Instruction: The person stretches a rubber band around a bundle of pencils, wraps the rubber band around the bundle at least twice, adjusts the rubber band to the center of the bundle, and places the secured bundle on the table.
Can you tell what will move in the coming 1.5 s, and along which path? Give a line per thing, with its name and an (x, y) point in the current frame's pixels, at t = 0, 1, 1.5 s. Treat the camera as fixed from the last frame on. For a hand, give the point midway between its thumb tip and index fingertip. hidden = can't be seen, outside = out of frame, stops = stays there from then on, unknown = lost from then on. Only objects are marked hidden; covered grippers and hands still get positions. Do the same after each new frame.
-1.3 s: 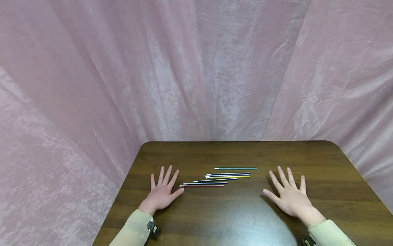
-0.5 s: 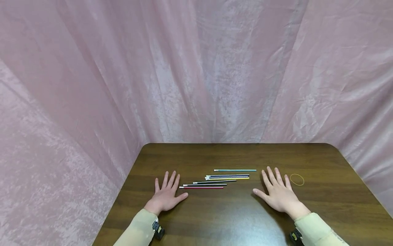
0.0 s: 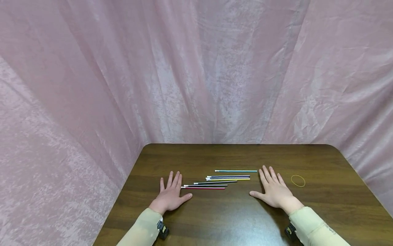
left hand: (185, 183) (192, 182) (193, 182)

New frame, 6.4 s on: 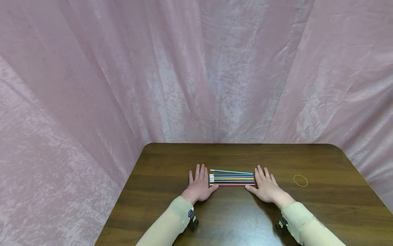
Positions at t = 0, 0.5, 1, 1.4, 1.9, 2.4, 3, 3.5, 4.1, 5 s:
left hand: (210, 175) (212, 170) (213, 171) (219, 172) (225, 176) (225, 179) (225, 180) (225, 180) (225, 180) (226, 173)
right hand: (248, 176) (248, 172) (248, 172) (241, 172) (236, 177) (236, 179) (236, 181) (237, 181) (237, 181) (238, 174)

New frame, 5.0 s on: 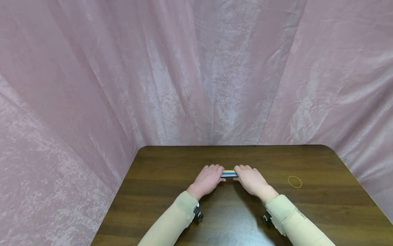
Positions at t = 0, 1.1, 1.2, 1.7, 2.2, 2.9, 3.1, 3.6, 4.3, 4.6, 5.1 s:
left hand: (221, 175) (217, 175) (216, 175) (214, 174) (215, 175) (214, 174) (214, 175) (213, 174) stops
right hand: (234, 177) (235, 176) (235, 175) (245, 171) (241, 175) stops

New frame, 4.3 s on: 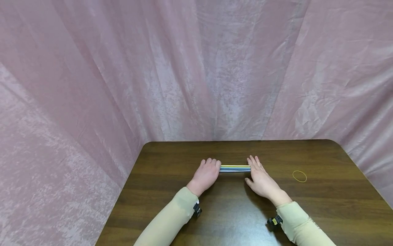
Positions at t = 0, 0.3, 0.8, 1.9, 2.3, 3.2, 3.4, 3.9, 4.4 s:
bundle of colored pencils: (229, 169) (228, 169) (227, 169) (221, 173) (214, 172) (207, 173) stops
left hand: (216, 168) (214, 166) (214, 168) (210, 175) (204, 175) (198, 176) stops
right hand: (245, 168) (246, 168) (244, 169) (282, 169) (297, 178) (298, 183) (299, 183) (298, 182) (292, 174)

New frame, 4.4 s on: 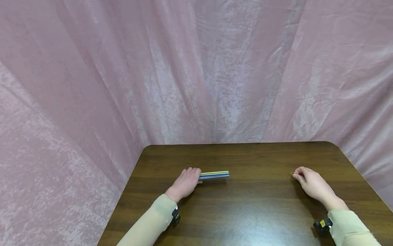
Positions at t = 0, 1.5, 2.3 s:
bundle of colored pencils: (208, 176) (220, 177) (218, 176)
yellow rubber band: (294, 174) (243, 175) (240, 177)
left hand: (199, 178) (211, 179) (209, 179)
right hand: (291, 176) (242, 174) (239, 176)

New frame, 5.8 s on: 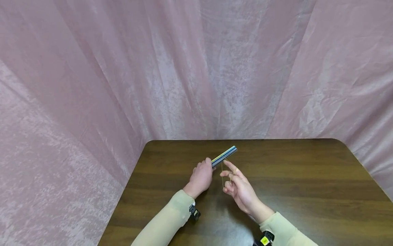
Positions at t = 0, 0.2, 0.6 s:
yellow rubber band: (223, 169) (225, 165) (233, 167)
right hand: (224, 168) (233, 163) (240, 168)

